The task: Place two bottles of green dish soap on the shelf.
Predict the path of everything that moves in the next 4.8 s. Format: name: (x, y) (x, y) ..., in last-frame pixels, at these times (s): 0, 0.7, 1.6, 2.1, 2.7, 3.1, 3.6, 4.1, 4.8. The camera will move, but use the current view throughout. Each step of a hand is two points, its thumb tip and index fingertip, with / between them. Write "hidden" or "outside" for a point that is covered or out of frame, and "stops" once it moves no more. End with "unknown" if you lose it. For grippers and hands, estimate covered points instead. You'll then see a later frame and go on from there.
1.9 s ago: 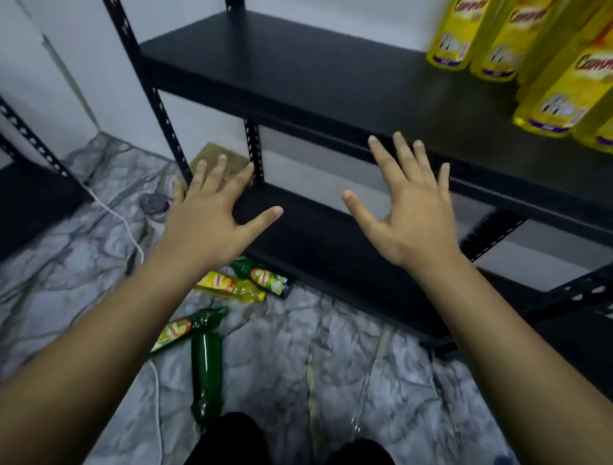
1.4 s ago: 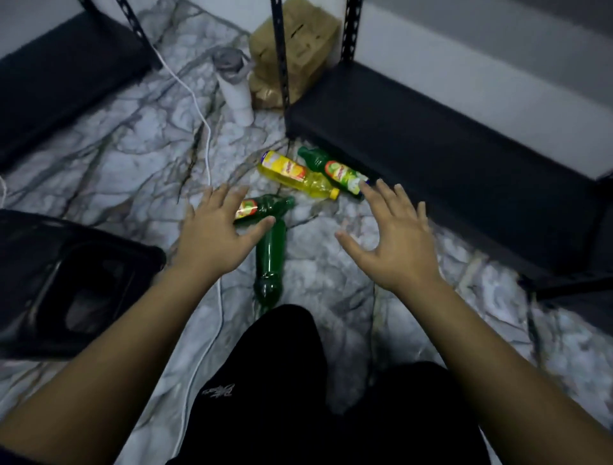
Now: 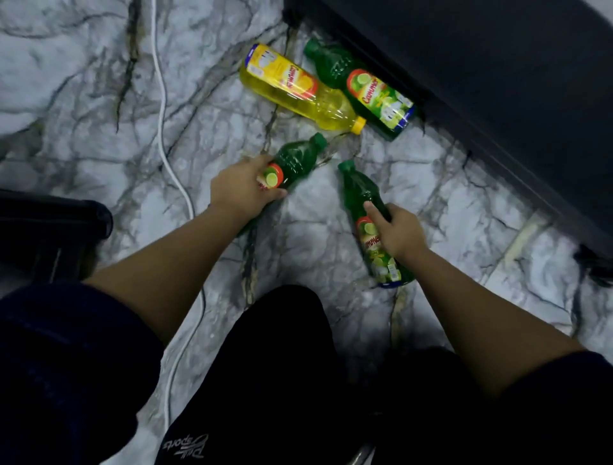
green dish soap bottle: (276, 178) (316, 200) hidden hidden hidden hidden hidden hidden hidden
green dish soap bottle: (374, 226) (396, 243) hidden hidden hidden hidden hidden hidden hidden
left hand: (288, 193)/(271, 158) (343, 209)/(316, 176) unknown
right hand: (368, 201)/(376, 224) (375, 234)/(416, 198) unknown

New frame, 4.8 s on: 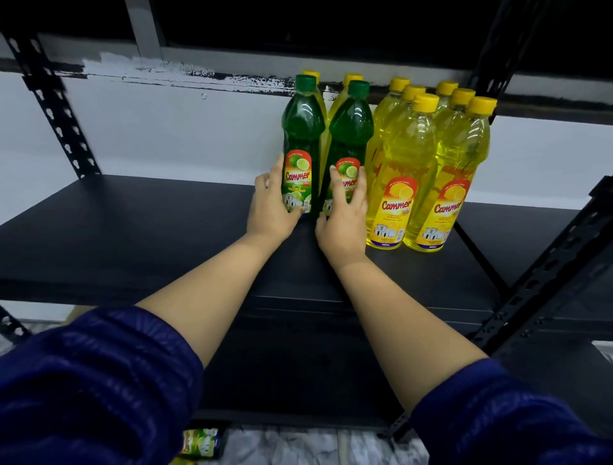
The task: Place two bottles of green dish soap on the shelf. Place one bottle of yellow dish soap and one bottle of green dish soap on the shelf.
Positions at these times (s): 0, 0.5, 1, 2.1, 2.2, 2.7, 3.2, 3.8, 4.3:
green dish soap bottle: (199, 442) (199, 442) (199, 442) (183, 453) (193, 462) outside outside outside (323, 396)
yellow dish soap bottle: (182, 461) (182, 461) (182, 461) outside outside outside outside outside (221, 451)
left hand: (304, 210)/(277, 157) (196, 334)/(152, 284) outside outside outside outside outside outside (249, 422)/(198, 371)
right hand: (327, 216)/(336, 168) (249, 327)/(267, 264) outside/(180, 422) outside/(186, 455) outside outside outside outside/(257, 454) (301, 394)/(346, 336)

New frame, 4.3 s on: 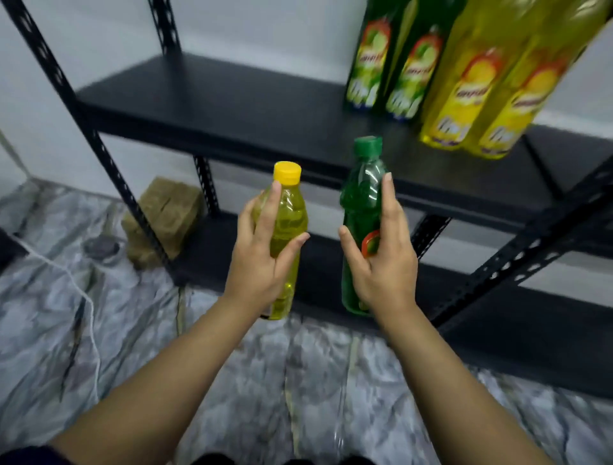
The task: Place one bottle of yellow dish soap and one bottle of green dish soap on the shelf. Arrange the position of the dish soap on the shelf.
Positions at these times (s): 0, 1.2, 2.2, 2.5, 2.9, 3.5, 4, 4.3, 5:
green dish soap bottle: (365, 226) (433, 61) (425, 44) stops
yellow dish soap bottle: (282, 240) (361, 54) (373, 44) (376, 43) stops
left hand: (302, 234)/(270, 182) (373, 70)/(359, 4) (361, 116)/(381, 50) (363, 114)/(381, 49) (356, 103)/(342, 55) (255, 112)/(241, 83) (338, 100)/(315, 76) (323, 98)/(305, 70) (353, 55)/(338, 8)
right hand: (346, 224)/(396, 175) (391, 107)/(454, 56) (402, 119)/(417, 55) (402, 117)/(416, 53) (372, 114)/(415, 59) (301, 126)/(338, 95) (351, 119)/(382, 84) (341, 112)/(372, 76) (391, 65)/(440, 25)

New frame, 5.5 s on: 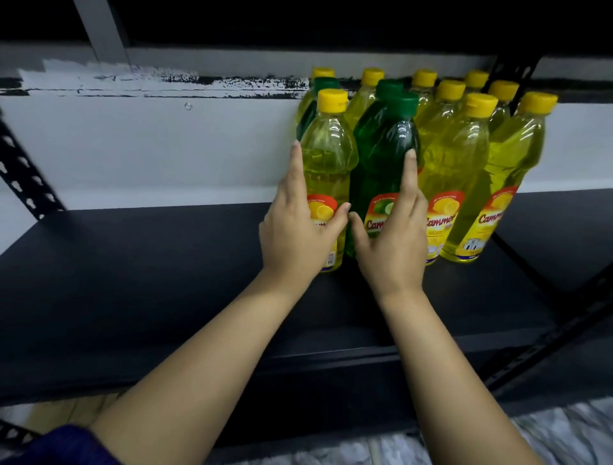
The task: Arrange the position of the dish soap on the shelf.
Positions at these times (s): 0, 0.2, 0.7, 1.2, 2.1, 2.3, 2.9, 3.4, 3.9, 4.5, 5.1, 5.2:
green dish soap bottle: (385, 180) (381, 186) (309, 198) (185, 190) (124, 141) (132, 138) (141, 139) (143, 147) (138, 149) (123, 140) stops
yellow dish soap bottle: (326, 182) (303, 185) (147, 208) (55, 209) (42, 150) (42, 148) (53, 148) (57, 149) (54, 150) (35, 147) stops
left hand: (350, 202)/(291, 143) (324, 204)/(264, 142) (197, 232)/(80, 166) (96, 206)/outside (74, 157)/outside (76, 156)/outside (94, 174)/(28, 154) (107, 200)/(59, 179) (103, 202)/(36, 187) (185, 235)/(153, 188) (326, 185)/(285, 134) (334, 176)/(285, 123)
right hand: (354, 211)/(416, 157) (350, 219)/(418, 162) (275, 219)/(342, 159) (154, 206)/(203, 140) (99, 162)/(141, 118) (105, 158)/(159, 125) (109, 164)/(166, 131) (146, 207)/(174, 168) (147, 218)/(183, 168) (204, 236)/(238, 166) (351, 191)/(401, 144) (356, 185)/(402, 138)

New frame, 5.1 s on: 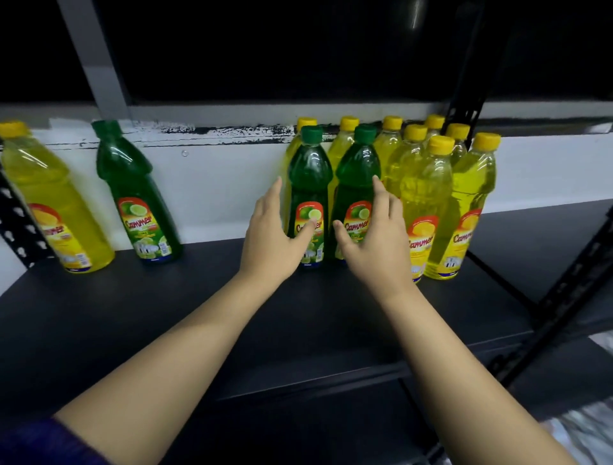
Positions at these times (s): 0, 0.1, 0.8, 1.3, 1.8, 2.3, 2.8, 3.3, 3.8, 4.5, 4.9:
green dish soap bottle: (308, 197) (308, 197) (292, 204) (165, 227) (112, 230) (100, 230) (93, 235) (93, 235) (93, 235) (111, 220) (116, 216)
green dish soap bottle: (356, 192) (356, 192) (346, 198) (262, 215) (201, 218) (201, 220) (179, 243) (79, 283) (44, 284) (55, 274) (68, 265)
left hand: (316, 218)/(277, 176) (323, 210)/(276, 166) (309, 203)/(266, 156) (189, 230)/(117, 176) (155, 251)/(81, 220) (146, 250)/(77, 226) (93, 288)/(55, 274) (130, 356)/(61, 292) (116, 336)/(33, 307) (123, 327)/(53, 303) (133, 314)/(70, 293)
right hand: (339, 222)/(378, 179) (343, 216)/(379, 174) (320, 218)/(375, 178) (233, 229)/(279, 195) (176, 236)/(221, 198) (171, 240)/(221, 200) (150, 276)/(200, 219) (128, 324)/(113, 267) (188, 320)/(211, 277) (125, 297)/(140, 263) (145, 294)/(168, 244)

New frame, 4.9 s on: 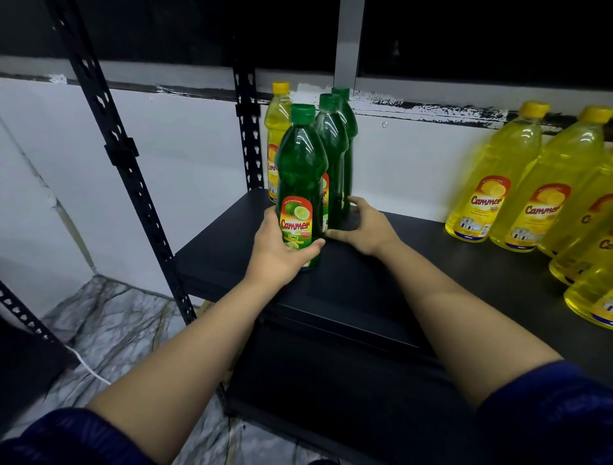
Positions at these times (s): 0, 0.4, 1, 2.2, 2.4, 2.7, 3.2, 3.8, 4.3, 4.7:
green dish soap bottle: (300, 189) (298, 188) (331, 198) stops
yellow dish soap bottle: (494, 175) (494, 175) (494, 175) (494, 175) (495, 172) (494, 168) (452, 183) (424, 201) (326, 238) (216, 218)
yellow dish soap bottle: (594, 288) (594, 288) (594, 288) (594, 288) outside outside (576, 208) (535, 217) (429, 256) (351, 248)
left hand: (323, 240)/(288, 211) (321, 242)/(287, 213) (376, 237)/(344, 204) (533, 219)/(504, 155) (525, 217)/(500, 156) (507, 212)/(498, 154) (465, 229)/(445, 162) (452, 207)/(406, 153) (359, 256)/(294, 184) (248, 220)/(163, 157)
right hand: (326, 231)/(349, 199) (361, 245)/(387, 227) (449, 244)/(475, 212) (610, 265)/outside (602, 255)/outside (559, 250)/outside (503, 222)/(570, 208) (477, 214)/(565, 180) (389, 248)/(469, 191) (324, 246)/(401, 176)

